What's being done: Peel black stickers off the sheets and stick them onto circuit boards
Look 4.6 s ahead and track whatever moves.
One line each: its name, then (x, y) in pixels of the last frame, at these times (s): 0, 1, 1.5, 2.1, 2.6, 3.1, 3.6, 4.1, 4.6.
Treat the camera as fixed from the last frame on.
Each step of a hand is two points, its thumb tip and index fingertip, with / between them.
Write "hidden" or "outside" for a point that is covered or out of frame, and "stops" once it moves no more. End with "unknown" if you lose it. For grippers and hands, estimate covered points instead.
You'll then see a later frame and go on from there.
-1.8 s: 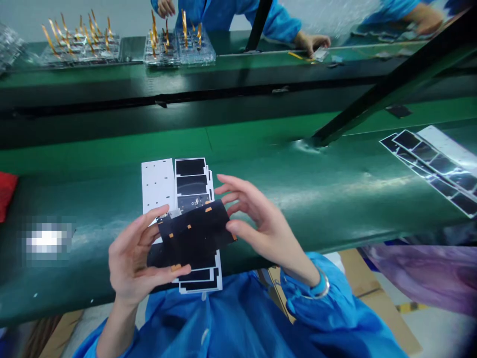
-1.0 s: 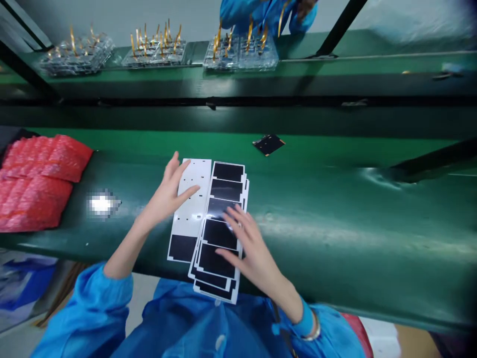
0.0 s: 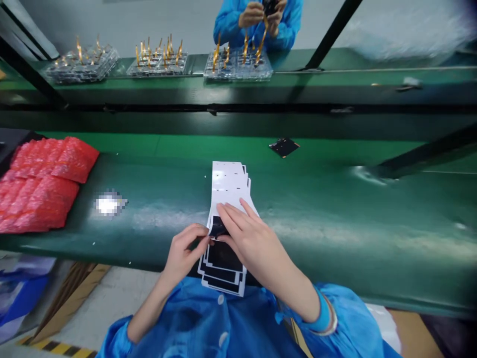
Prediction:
white sticker backing sheet: (228, 197) (235, 206) (225, 215) (223, 210) stops
black sticker: (219, 227) (234, 241) hidden hidden (241, 219) (257, 218) (238, 233) (257, 229) (351, 247)
circuit board: hidden hidden hidden hidden (172, 214) (156, 208) (240, 213) (243, 209) (215, 212)
left hand: (208, 237)/(209, 244) (222, 256)/(219, 259) (219, 269)/(211, 237) (182, 232)/(176, 215) (174, 230)/(173, 222) (151, 219)/(141, 202) (234, 256)/(203, 199) (237, 262)/(207, 199) (214, 243)/(179, 189)
right hand: (220, 231)/(210, 206) (238, 243)/(234, 250) unknown

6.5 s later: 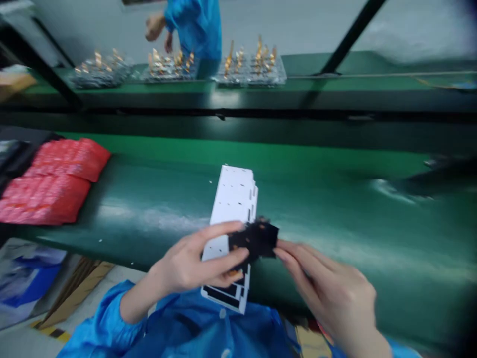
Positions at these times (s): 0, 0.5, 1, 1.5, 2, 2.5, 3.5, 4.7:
black sticker: (253, 241) (257, 133) stops
circuit board: (250, 242) (257, 133) stops
red bubble-wrap packet: hidden (75, 167) (105, 169) (254, 264) (286, 292) (248, 276) (179, 206) hidden
left hand: (231, 271)/(242, 257) (182, 166)/(170, 143) (119, 179)/(116, 177) (240, 266)/(245, 268) (257, 270)/(274, 274) (261, 312)/(256, 274) (170, 204)/(174, 205) unknown

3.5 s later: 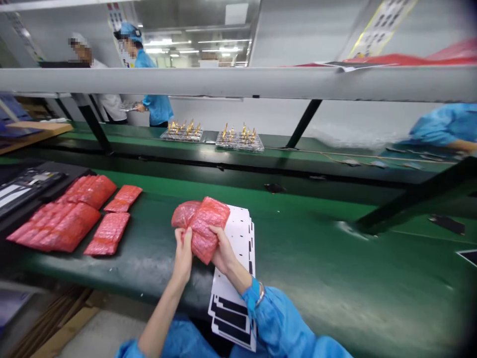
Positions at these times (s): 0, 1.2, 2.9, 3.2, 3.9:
red bubble-wrap packet: (203, 227) (211, 97) hidden hidden hidden
red bubble-wrap packet: (108, 234) hidden (140, 227) (196, 224) (219, 227)
left hand: (191, 228)/(191, 231) (250, 112)/(252, 112) (150, 235)/(140, 226) (196, 235)/(183, 229) (207, 245)/(218, 241)
right hand: (207, 223)/(202, 222) (283, 209)/(272, 182) unknown

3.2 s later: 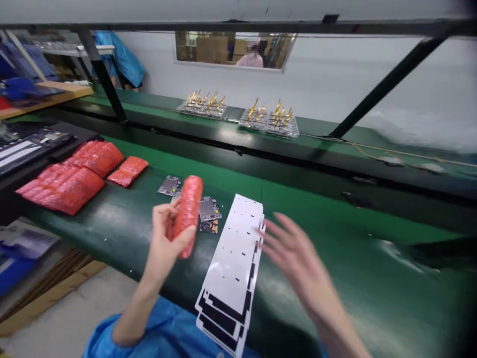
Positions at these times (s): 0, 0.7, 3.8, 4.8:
red bubble-wrap packet: (187, 214) (217, 223) hidden hidden
left hand: (188, 225)/(174, 215) (200, 238)/(214, 236) unknown

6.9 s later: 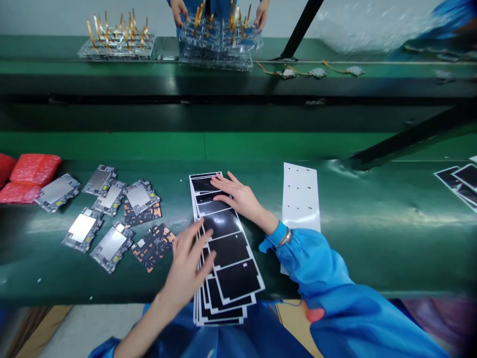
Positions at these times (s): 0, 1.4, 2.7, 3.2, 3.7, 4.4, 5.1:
sheet of black stickers: (226, 237) (199, 267) (198, 292) stops
black sticker: (209, 185) (255, 181) hidden hidden (218, 260) (225, 271) (233, 275)
circuit board: (141, 196) (141, 196) (113, 203) (141, 205) (164, 271) hidden hidden
left hand: (207, 250)/(211, 232) (194, 225)/(198, 221) (125, 206)/(126, 209) (147, 214)/(144, 196) (189, 270)/(189, 235) (203, 314)/(153, 245) (206, 328)/(175, 258)
right hand: (213, 197)/(205, 183) (263, 187)/(260, 187) unknown

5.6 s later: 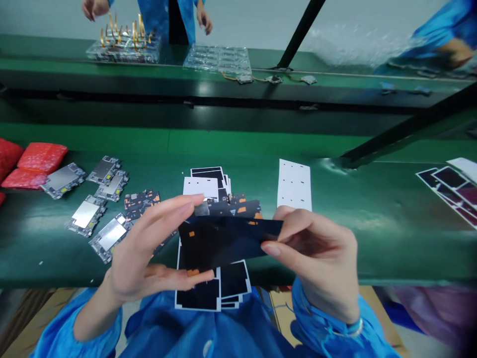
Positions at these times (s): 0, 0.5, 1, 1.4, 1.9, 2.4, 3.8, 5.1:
sheet of black stickers: (199, 268) (199, 268) (199, 268) (199, 268) (199, 268) (199, 268) (198, 241) (205, 250)
black sticker: (227, 241) (231, 237) (235, 238) (237, 242) (236, 240) (238, 243) (198, 144) (198, 144)
circuit board: (227, 212) (234, 203) (218, 211) (218, 215) (219, 215) (223, 219) (198, 144) (198, 144)
black sticker: hidden hidden hidden hidden hidden hidden (201, 206) (202, 226)
left hand: (205, 274)/(192, 207) (208, 267)/(199, 202) (211, 279)/(200, 203) (211, 274)/(201, 200) (214, 278)/(203, 201) (215, 281)/(205, 205) (186, 217)/(184, 209) (206, 244)/(210, 230)
right hand: (254, 242)/(274, 250) (259, 239)/(280, 246) (262, 239)/(275, 239) (267, 242)/(279, 244) (266, 240)/(276, 243) (269, 242)/(280, 244) (205, 229)/(201, 197) (224, 219)/(225, 208)

